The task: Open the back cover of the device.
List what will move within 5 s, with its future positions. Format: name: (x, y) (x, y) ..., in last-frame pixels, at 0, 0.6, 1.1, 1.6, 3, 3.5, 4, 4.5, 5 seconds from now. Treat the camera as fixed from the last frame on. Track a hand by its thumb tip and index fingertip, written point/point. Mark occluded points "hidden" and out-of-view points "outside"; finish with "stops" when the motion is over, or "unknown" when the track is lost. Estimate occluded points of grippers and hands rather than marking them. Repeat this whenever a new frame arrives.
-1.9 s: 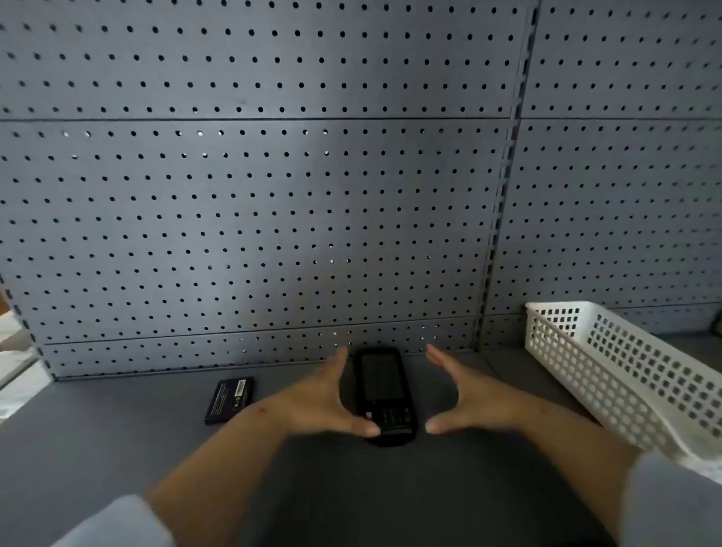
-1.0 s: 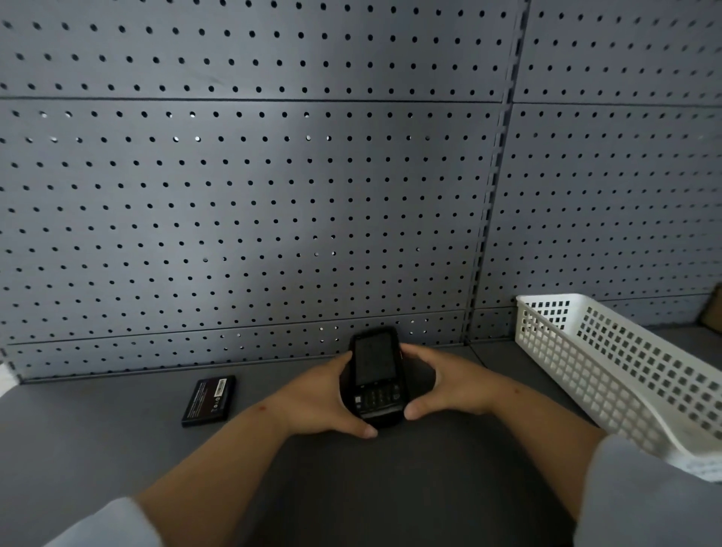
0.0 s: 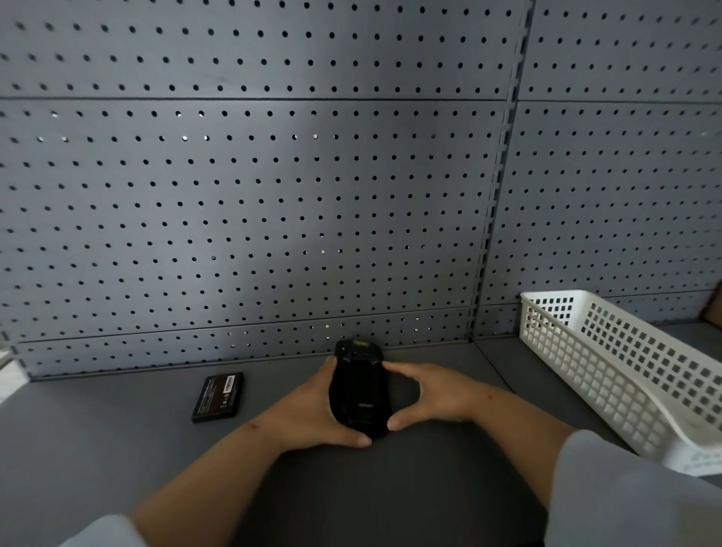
left hand: (370, 438)/(349, 349) (369, 429)/(338, 349) (368, 425)/(340, 349) (368, 424)/(342, 348) (364, 425)/(345, 350) (342, 353)/(345, 339) (337, 354)/(339, 348) (337, 349)/(339, 345) (339, 349)/(337, 346)
right hand: (384, 426)/(379, 357) (388, 417)/(383, 357) (382, 355)/(377, 338) (380, 348)/(376, 341) (380, 409)/(382, 349) (384, 427)/(383, 348) stops

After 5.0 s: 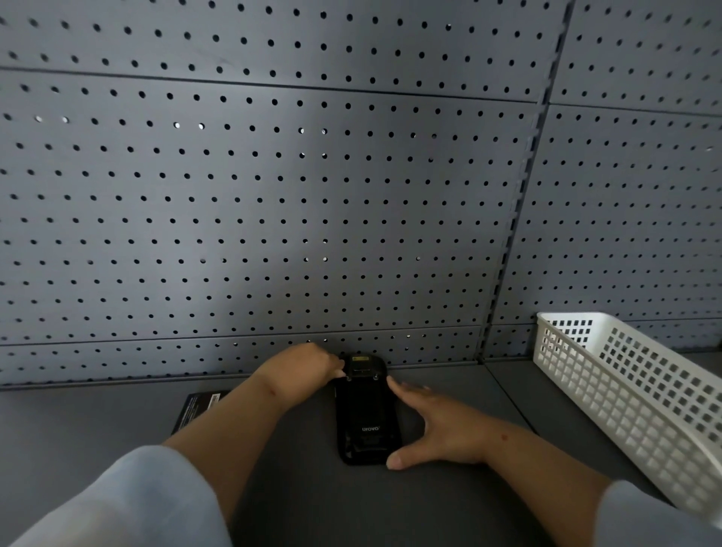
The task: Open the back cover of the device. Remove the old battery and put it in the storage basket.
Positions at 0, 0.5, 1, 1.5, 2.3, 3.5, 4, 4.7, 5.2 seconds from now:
black back cover: (368, 412) (368, 412) (368, 412) (368, 411) (387, 386) hidden (457, 414) stops
old black battery: hidden hidden hidden hidden (360, 413) (360, 413) (365, 404) (364, 395) (379, 400)
left hand: (338, 367)/(335, 363) (342, 366)/(339, 363) (385, 462)/(346, 363) stops
right hand: (385, 462)/(387, 371) (385, 462)/(385, 371) (377, 398)/(378, 360) (375, 381)/(358, 366) (387, 355)/(383, 347) (384, 432)/(384, 384) (382, 403)/(378, 376) (333, 404)/(385, 372) (364, 407)/(397, 392)

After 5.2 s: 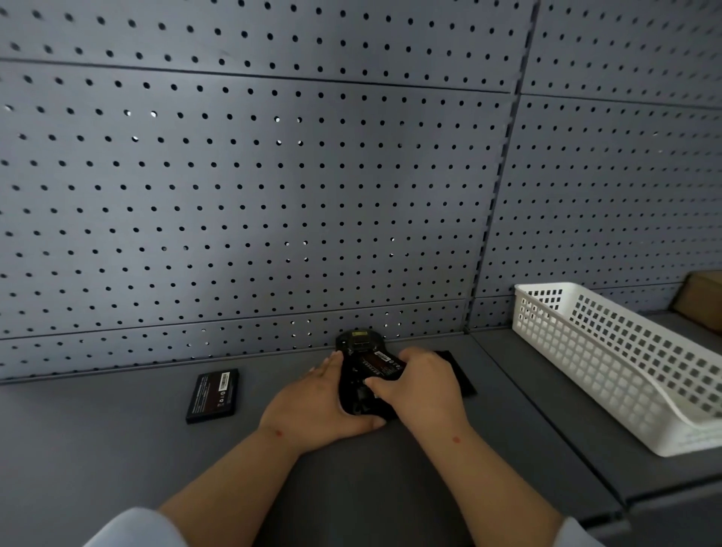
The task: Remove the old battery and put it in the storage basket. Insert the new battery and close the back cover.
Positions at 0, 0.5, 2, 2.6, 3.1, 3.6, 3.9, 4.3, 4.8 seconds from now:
old black battery: (381, 364) (444, 329) (614, 352) (619, 358) (622, 368) hidden hidden hidden hidden
left hand: (387, 419)/(345, 342) (394, 395)/(359, 326) (528, 358)/(482, 309) (517, 357)/(471, 308) (510, 352)/(450, 302) (416, 369)/(378, 313) (383, 392)/(353, 331) (373, 419)/(336, 351) (367, 417)/(336, 354)
right hand: (367, 373)/(395, 359) (440, 340)/(462, 312) (608, 355)/(633, 365) (600, 367)/(650, 369) (612, 333)/(630, 332) (518, 303)/(529, 270) (419, 345)/(429, 295) (374, 410)/(373, 352) (375, 420)/(381, 349)

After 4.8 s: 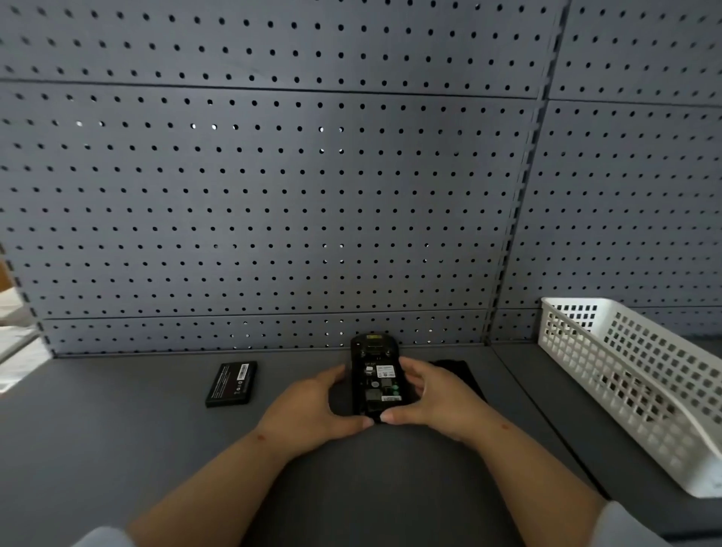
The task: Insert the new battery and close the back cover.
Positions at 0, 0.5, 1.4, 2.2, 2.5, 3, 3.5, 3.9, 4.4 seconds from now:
new black battery: (231, 383) (238, 380) (258, 378) (344, 372) (380, 370) (377, 374) stops
left hand: (371, 418)/(348, 354) (277, 378)/(218, 367) (269, 385)/(241, 396) (406, 356)/(375, 371) (385, 353)/(374, 368) (358, 376)/(359, 359) (358, 380)/(356, 351) (365, 393)/(359, 356) (366, 396)/(358, 354)
right hand: (379, 423)/(393, 353) (383, 422)/(391, 356) (379, 422)/(390, 357) (395, 393)/(388, 366) (389, 378)/(394, 349) (392, 375)/(391, 350) (394, 379)/(393, 354) (396, 393)/(396, 355) (391, 390)/(390, 361)

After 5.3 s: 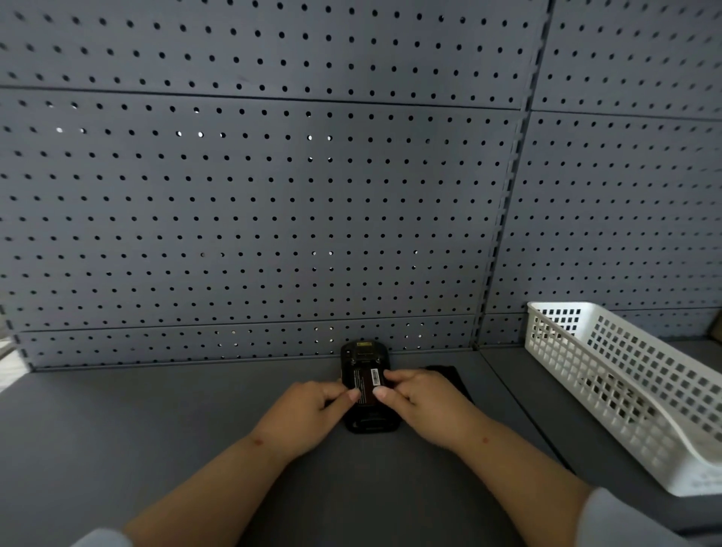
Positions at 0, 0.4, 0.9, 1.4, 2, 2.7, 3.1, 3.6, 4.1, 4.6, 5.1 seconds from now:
black back cover: (448, 385) (446, 390) (446, 379) (375, 373) (371, 380) (370, 387) stops
left hand: (356, 390)/(342, 422) (372, 418)/(354, 367) (371, 428)/(344, 352) (374, 427)/(351, 351) (372, 428)/(348, 350) (371, 427)/(355, 355) (374, 432)/(363, 363) (372, 431)/(364, 369) (371, 430)/(364, 368) (371, 431)/(364, 368) (372, 434)/(356, 358)
right hand: (376, 386)/(381, 399) (426, 382)/(432, 346) (429, 357)/(432, 348) (369, 347)/(372, 339) (372, 349)/(365, 345) (370, 365)/(375, 352) (371, 367)/(379, 350) (370, 369)/(373, 345) (371, 375)/(377, 349) (361, 383)/(380, 356) (375, 401)/(378, 351)

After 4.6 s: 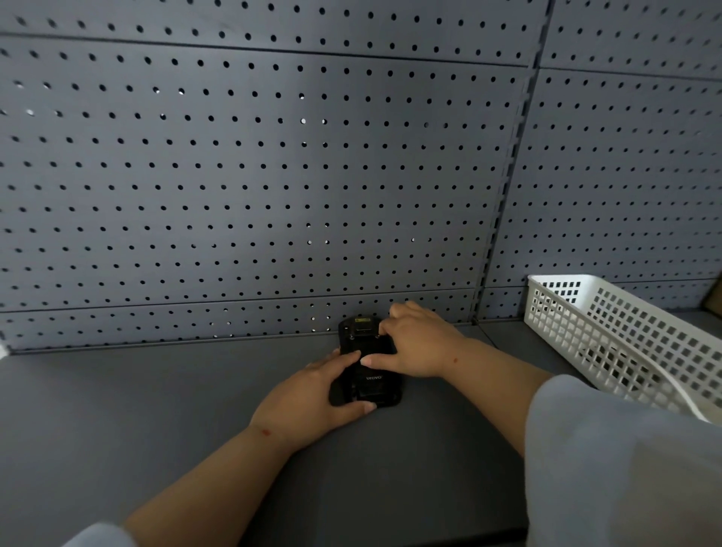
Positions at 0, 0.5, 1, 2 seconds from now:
left hand: (372, 406)/(364, 343) (373, 409)/(355, 334) stops
right hand: (361, 358)/(380, 331) (376, 376)/(377, 327) (383, 394)/(379, 327) (383, 398)/(379, 328)

